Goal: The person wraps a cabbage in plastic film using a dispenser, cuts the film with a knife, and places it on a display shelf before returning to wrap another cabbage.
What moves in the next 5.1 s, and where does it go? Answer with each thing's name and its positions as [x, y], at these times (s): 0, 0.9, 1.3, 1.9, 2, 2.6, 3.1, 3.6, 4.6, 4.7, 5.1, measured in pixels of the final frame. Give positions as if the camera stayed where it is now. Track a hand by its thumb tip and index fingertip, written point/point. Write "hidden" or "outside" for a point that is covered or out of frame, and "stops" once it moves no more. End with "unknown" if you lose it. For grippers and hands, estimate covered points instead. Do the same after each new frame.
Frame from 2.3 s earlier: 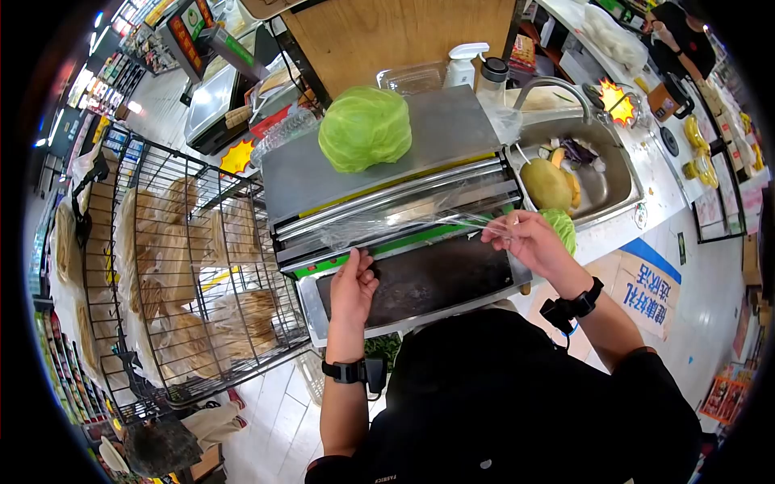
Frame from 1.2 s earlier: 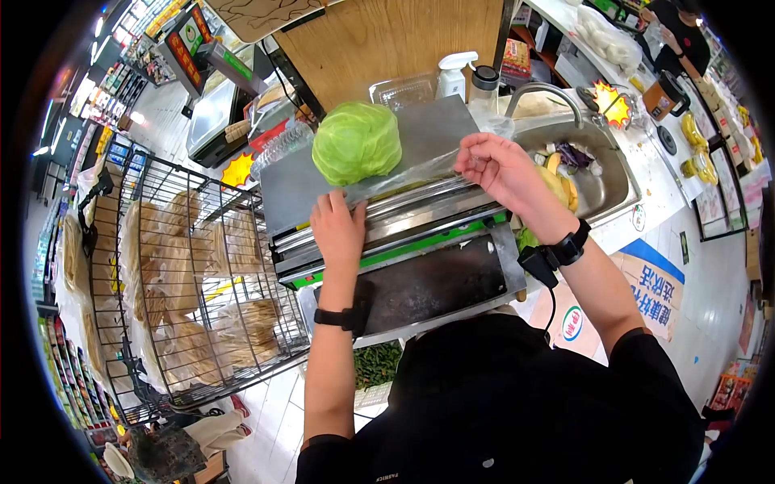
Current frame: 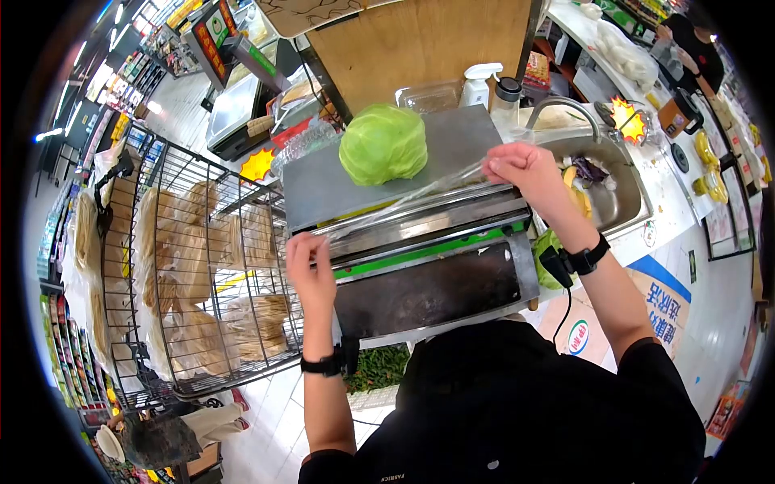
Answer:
large green cabbage: [383, 145] [383, 145] [383, 145] [383, 145] [383, 145] [383, 145] [383, 145] [383, 145] [407, 153] [408, 152] [384, 140]
clear plastic film sheet: [402, 203] [396, 175] [360, 88] [354, 143] [350, 136] [359, 90] [383, 120] [384, 149] [414, 155] [414, 155] [386, 158]
left hand: [324, 243]/[322, 242] [226, 207]/[226, 207] [201, 105]/[204, 107] [258, 98]/[260, 99] [256, 101]/[258, 101] [290, 98]/[266, 82] [350, 123]/[321, 105] [333, 134]/[321, 133] [411, 187]/[385, 107] [408, 180]/[388, 106] [377, 113]/[373, 119]
right hand: [494, 164]/[488, 154] [550, 82]/[537, 81] [473, 26]/[466, 9] [392, 116]/[389, 95] [392, 112]/[387, 97] [435, 11]/[430, 14] [420, 63]/[424, 62] [404, 103]/[403, 111] [385, 101]/[386, 131] [412, 88]/[406, 115] [406, 178]/[384, 110]

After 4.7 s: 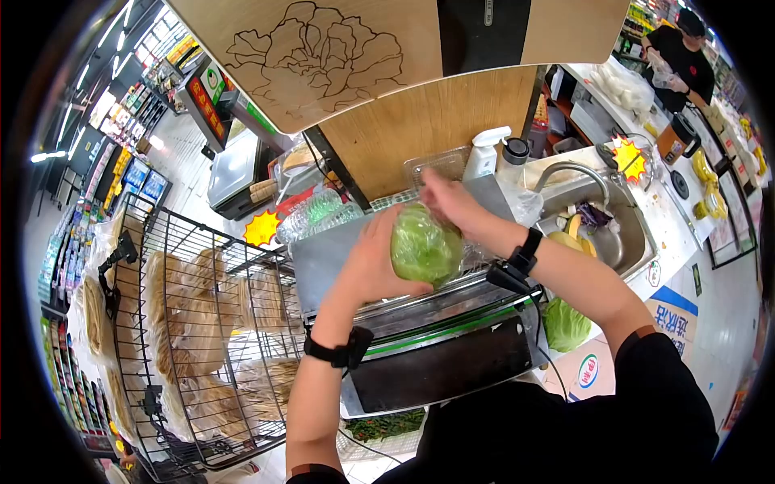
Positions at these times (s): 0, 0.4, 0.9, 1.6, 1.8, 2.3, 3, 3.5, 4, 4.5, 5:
large green cabbage: [423, 246] [397, 231] [395, 232] [396, 224] [387, 217] [400, 253] [407, 244] [394, 205] [400, 229] [407, 225] [407, 220]
clear plastic film sheet: [430, 250] [400, 251] [398, 250] [400, 243] [391, 240] [393, 261] [408, 254] [395, 225] [411, 245] [424, 240] [430, 239]
left hand: [426, 284]/[403, 204] [389, 204]/[383, 202] [389, 237]/[373, 209] [394, 235]/[375, 188] [383, 208]/[371, 183] [384, 216]/[397, 231] [403, 276]/[390, 207] [372, 194]/[369, 178] [377, 202]/[378, 204] [421, 248]/[388, 189] [413, 231]/[379, 180]
right hand: [424, 173]/[417, 197] [421, 271]/[398, 206] [410, 251]/[392, 191] [405, 220]/[403, 160] [420, 259]/[386, 197] [422, 279]/[392, 207] [413, 290]/[398, 214] [391, 218]/[396, 171] [411, 251]/[404, 193] [384, 206]/[402, 198] [484, 203]/[484, 186]

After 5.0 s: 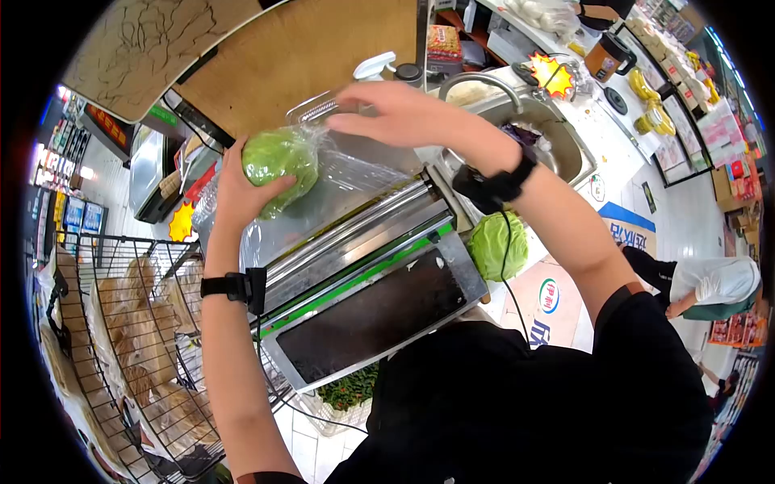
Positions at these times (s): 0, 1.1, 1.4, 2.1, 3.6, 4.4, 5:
large green cabbage: [279, 169] [276, 175] [274, 174] [256, 186] [254, 192] [253, 190] [241, 186]
clear plastic film sheet: [309, 184] [288, 191] [285, 190] [273, 202] [274, 210] [263, 214] [244, 208]
left hand: [287, 179]/[245, 137] [230, 178]/[240, 169] [229, 180]/[238, 172] [225, 194]/[231, 186] [226, 201]/[228, 193] [199, 209]/[192, 198] [196, 167]/[195, 155]
right hand: [333, 125]/[343, 110] [281, 127]/[284, 132] [290, 127]/[281, 141] [241, 165]/[248, 144] [242, 168]/[248, 147] [240, 171]/[243, 147] [238, 172]/[240, 145]

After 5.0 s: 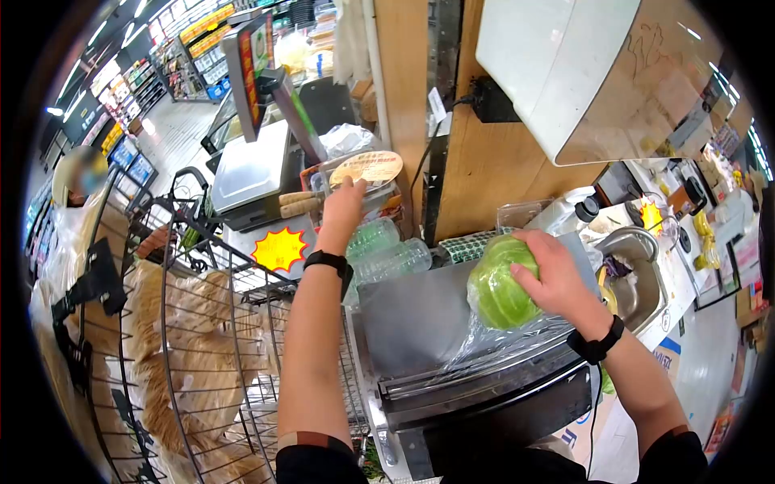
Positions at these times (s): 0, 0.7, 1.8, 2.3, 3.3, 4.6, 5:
large green cabbage: [509, 283] [510, 280] [504, 279] [505, 283] [541, 294] [532, 280] [534, 278]
clear plastic film sheet: [506, 309] [505, 303] [496, 302] [499, 306] [539, 323] [536, 303] [538, 300]
cleaver with wooden handle: [317, 200] [317, 200] [314, 201] [304, 188] [397, 304] [561, 357] [526, 347]
round printed hand fan: [366, 168] [336, 73] [353, 149] [353, 149] [353, 149] hidden hidden
left hand: [358, 207]/[360, 191] [319, 120]/[321, 111] [298, 210]/[302, 197] [283, 192]/[284, 172] [373, 431]/[358, 457] [551, 272]/[538, 235] [552, 271]/[539, 234]
right hand: [515, 268]/[519, 238] [518, 267]/[522, 235] [516, 268]/[519, 235] [517, 269]/[519, 237] [543, 282]/[552, 244] [608, 367]/[613, 351] [559, 368]/[562, 356]

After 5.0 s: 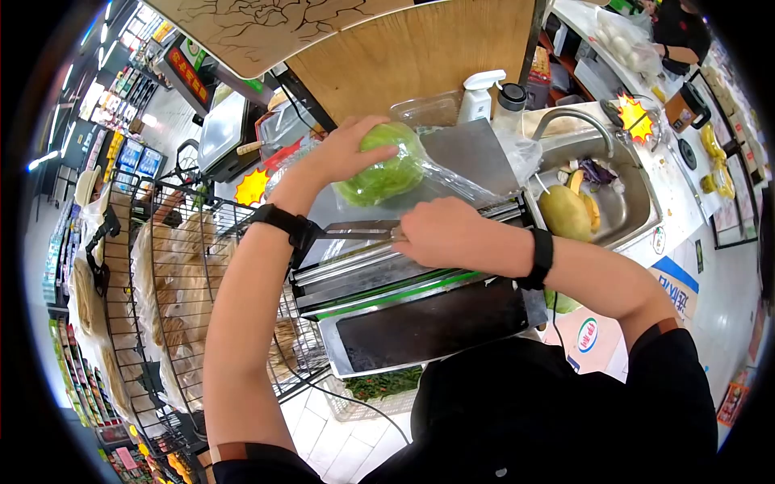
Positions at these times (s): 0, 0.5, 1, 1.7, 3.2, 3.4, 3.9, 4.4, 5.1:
large green cabbage: [380, 163] [382, 160] [384, 157] [383, 156] [400, 163] [368, 164] [331, 214] [462, 257] [475, 370]
clear plastic film sheet: [391, 184] [393, 182] [388, 175] [387, 167] [403, 168] [372, 166] [328, 210] [458, 250] [475, 370]
cleaver with wooden handle: [373, 230] [442, 213] [526, 163] [351, 234] [472, 146] [460, 153] [442, 155] [453, 159] [453, 159]
left hand: [392, 153]/[387, 122] [396, 150]/[392, 121] [395, 140]/[392, 115] [394, 136]/[389, 114] [398, 196]/[379, 132] [377, 190]/[340, 137] [283, 249]/[305, 198] [423, 369]/[345, 232] [325, 356]/[386, 278]
right hand: [401, 252]/[421, 242] [479, 230]/[497, 217] [561, 190]/[581, 181] [384, 254]/[408, 245] [494, 185]/[509, 180] [481, 192]/[495, 178] [477, 186]/[482, 165] [561, 232]/[462, 208] [534, 434]/[564, 313]

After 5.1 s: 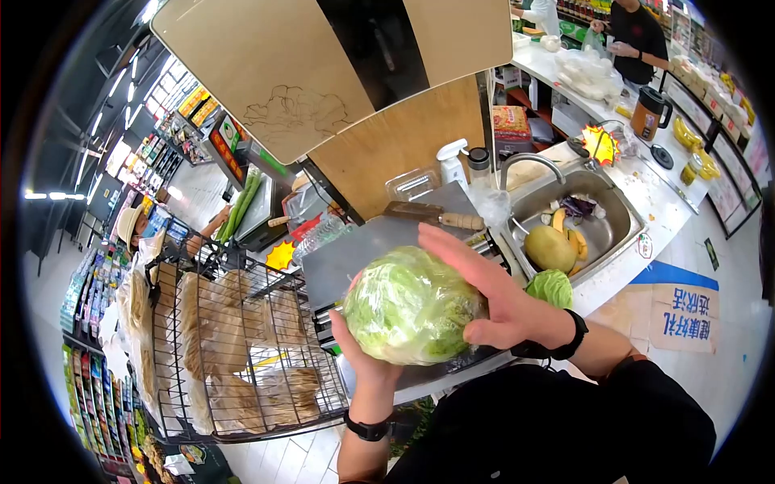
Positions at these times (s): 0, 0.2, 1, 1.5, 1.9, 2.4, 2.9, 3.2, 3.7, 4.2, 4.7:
large green cabbage: [412, 306] [415, 314] [395, 309] [409, 351] [436, 350] [570, 360] [624, 312] [621, 292] [552, 297] [421, 353] [426, 355]
pale green leafy cabbage: [549, 290] [549, 290] [549, 290] [549, 290] [549, 290] [549, 290] [560, 294] [554, 290] [430, 330] [320, 347] [329, 291]
clear plastic film sheet: [412, 306] [415, 314] [395, 309] [409, 351] [436, 350] [570, 360] [624, 312] [621, 292] [552, 297] [421, 353] [426, 355]
left hand: [327, 308]/[367, 272] [345, 320]/[361, 287] [406, 337]/[354, 300] [414, 379]/[365, 332] [428, 376]/[403, 322] [548, 361]/[543, 299] [567, 321]/[570, 270] [561, 316]/[559, 275] [446, 357]/[371, 314] [304, 370]/[279, 346] [316, 310]/[285, 284]
right hand: [451, 339]/[430, 242] [445, 305]/[428, 262] [400, 322]/[414, 276] [422, 383]/[412, 322] [442, 388]/[448, 323] [606, 360]/[575, 331] [653, 315]/[629, 309] [653, 291]/[625, 285] [585, 295]/[559, 280] [453, 374]/[416, 356] [453, 380]/[425, 349]

